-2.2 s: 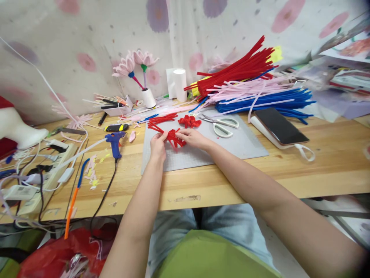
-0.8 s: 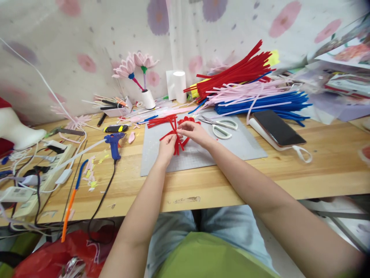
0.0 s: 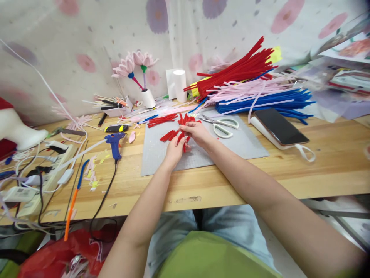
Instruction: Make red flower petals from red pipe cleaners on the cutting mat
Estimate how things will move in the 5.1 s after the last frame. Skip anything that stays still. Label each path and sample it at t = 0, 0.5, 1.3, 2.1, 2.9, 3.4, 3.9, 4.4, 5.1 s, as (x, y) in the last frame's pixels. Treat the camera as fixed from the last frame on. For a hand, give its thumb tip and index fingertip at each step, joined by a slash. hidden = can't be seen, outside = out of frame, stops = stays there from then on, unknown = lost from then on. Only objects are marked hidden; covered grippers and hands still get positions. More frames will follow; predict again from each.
left hand: (187, 137)/(186, 139) (179, 133)/(183, 137) (180, 134)/(186, 136) (185, 136)/(187, 138) (186, 138)/(186, 136) (188, 141)/(187, 142) (182, 135)/(183, 138) (182, 136)/(184, 137) (186, 137)/(185, 138)

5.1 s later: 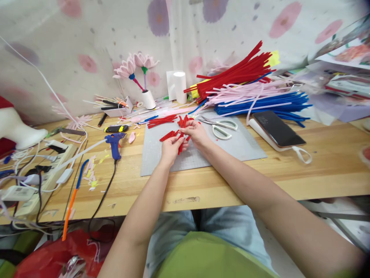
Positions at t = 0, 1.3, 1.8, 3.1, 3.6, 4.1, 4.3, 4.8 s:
red pipe cleaner petal: (183, 135) (177, 140) (180, 136) (180, 135) (174, 137) (171, 142) (170, 142) (168, 141)
left hand: (185, 137)/(185, 138) (177, 138)/(180, 137) (179, 138)/(180, 140) (181, 139)/(182, 139) (174, 132)/(174, 131) (168, 132)/(168, 133) (165, 131)/(166, 131) (163, 132)/(162, 133)
right hand: (181, 130)/(187, 126) (179, 134)/(183, 134) (179, 133)/(183, 134) (179, 134)/(185, 135) (179, 129)/(181, 133) (171, 138)/(172, 139) (169, 139)/(171, 141) (169, 142)/(170, 144)

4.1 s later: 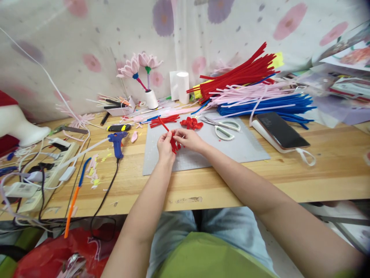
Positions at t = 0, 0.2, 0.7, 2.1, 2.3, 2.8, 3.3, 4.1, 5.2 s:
red pipe cleaner petal: (173, 141) (173, 141) (170, 141) (178, 141) (177, 140) (175, 140) (177, 141) (184, 141) (176, 140)
left hand: (171, 131)/(171, 133) (168, 131)/(169, 131) (166, 132)/(165, 133) (175, 133)/(172, 137) (176, 132)/(174, 133) (173, 130)/(175, 131) (178, 130)/(178, 130) (182, 138)/(183, 135) (172, 131)/(172, 134)
right hand: (174, 137)/(175, 139) (172, 139)/(174, 141) (171, 142)/(172, 143) (176, 139)/(179, 141) (176, 138)/(178, 140) (175, 135)/(181, 144) (174, 137)/(179, 141) (183, 138)/(181, 139) (172, 140)/(175, 144)

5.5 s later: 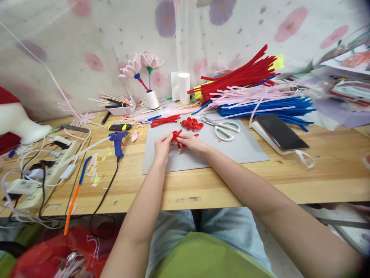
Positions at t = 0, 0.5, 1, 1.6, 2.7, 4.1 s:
red pipe cleaner petal: (176, 138) (175, 137) (176, 138) (175, 138) (176, 139) (186, 142)
left hand: (175, 133)/(174, 135) (172, 132)/(173, 135) (173, 132)/(174, 133) (172, 132)/(174, 134) (173, 131)/(175, 135) (188, 140)/(190, 143)
right hand: (174, 139)/(178, 143) (174, 137)/(177, 144) (175, 138)/(179, 144) (173, 138)/(176, 145) (172, 138)/(176, 145) (181, 135)/(184, 138)

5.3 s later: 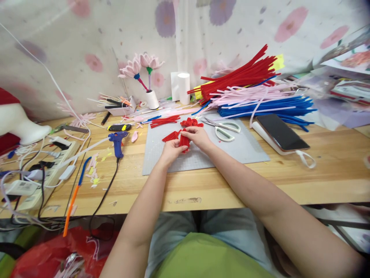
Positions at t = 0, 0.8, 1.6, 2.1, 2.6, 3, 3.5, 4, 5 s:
left hand: (191, 147)/(189, 143) (188, 141)/(190, 141) (186, 140)/(186, 143) (188, 137)/(188, 142) (188, 140)/(189, 142) (187, 140)/(188, 140) (187, 141)/(188, 141) (189, 145)/(184, 138) (182, 136)/(179, 142)

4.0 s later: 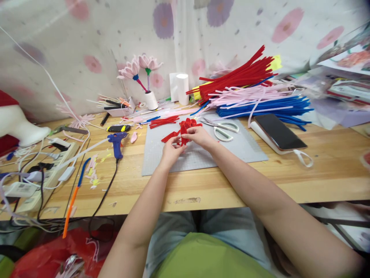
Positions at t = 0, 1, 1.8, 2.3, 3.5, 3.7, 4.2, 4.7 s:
red pipe cleaner petal: (184, 136) (182, 138) (182, 133) (183, 135) (177, 132) (178, 132) (183, 137) (183, 137)
left hand: (188, 146)/(183, 138) (181, 137)/(178, 142) (185, 139)/(184, 136) (185, 141)/(186, 141) (179, 137)/(179, 136) (179, 138)/(180, 137) (184, 140)/(185, 140) (183, 141)/(184, 139)

